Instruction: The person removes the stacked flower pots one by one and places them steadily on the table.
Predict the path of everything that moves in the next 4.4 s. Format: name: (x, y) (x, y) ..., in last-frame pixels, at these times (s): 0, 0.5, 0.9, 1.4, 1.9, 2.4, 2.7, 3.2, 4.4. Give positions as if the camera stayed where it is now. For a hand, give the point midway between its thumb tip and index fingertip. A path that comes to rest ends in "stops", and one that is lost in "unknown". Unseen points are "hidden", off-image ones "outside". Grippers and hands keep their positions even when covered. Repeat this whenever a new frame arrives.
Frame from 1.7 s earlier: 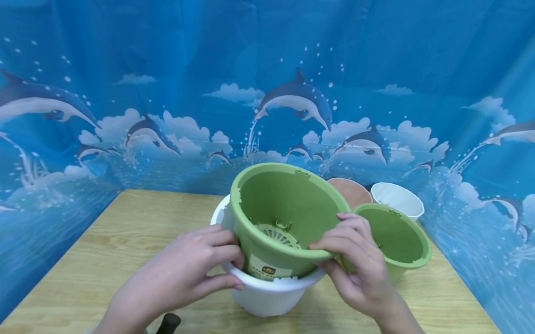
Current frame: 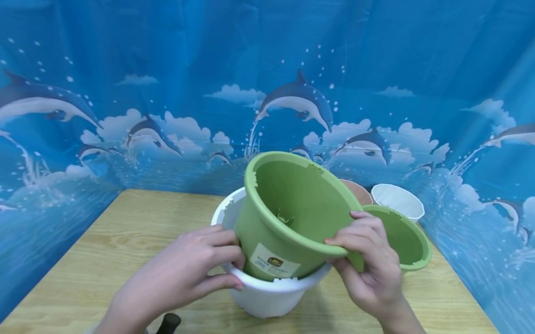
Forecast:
green flower pot with label: (295, 218) (297, 217) (298, 215) (301, 213) (305, 209) (309, 205) (313, 202) (320, 194) (337, 185)
large white flower pot: (269, 275) (269, 273) (269, 270) (269, 266) (268, 261) (267, 258) (267, 256) (264, 254) (258, 249)

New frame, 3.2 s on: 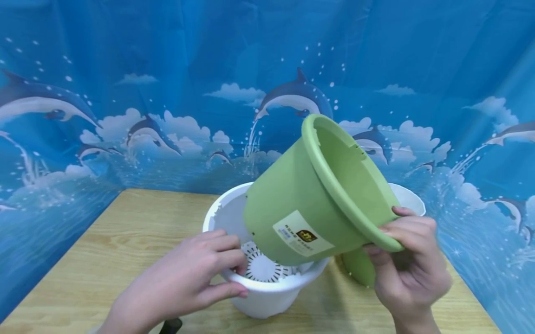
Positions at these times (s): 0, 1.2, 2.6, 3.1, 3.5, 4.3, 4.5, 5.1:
green flower pot with label: (320, 193) (337, 184) (347, 205) (333, 227) (327, 241) (324, 256) stops
large white flower pot: (263, 253) (257, 248) (213, 239) stops
left hand: (245, 289) (247, 290) (232, 273) stops
right hand: (373, 237) (401, 236) (385, 214) (353, 221) (332, 229) (318, 250) (318, 259) (316, 285)

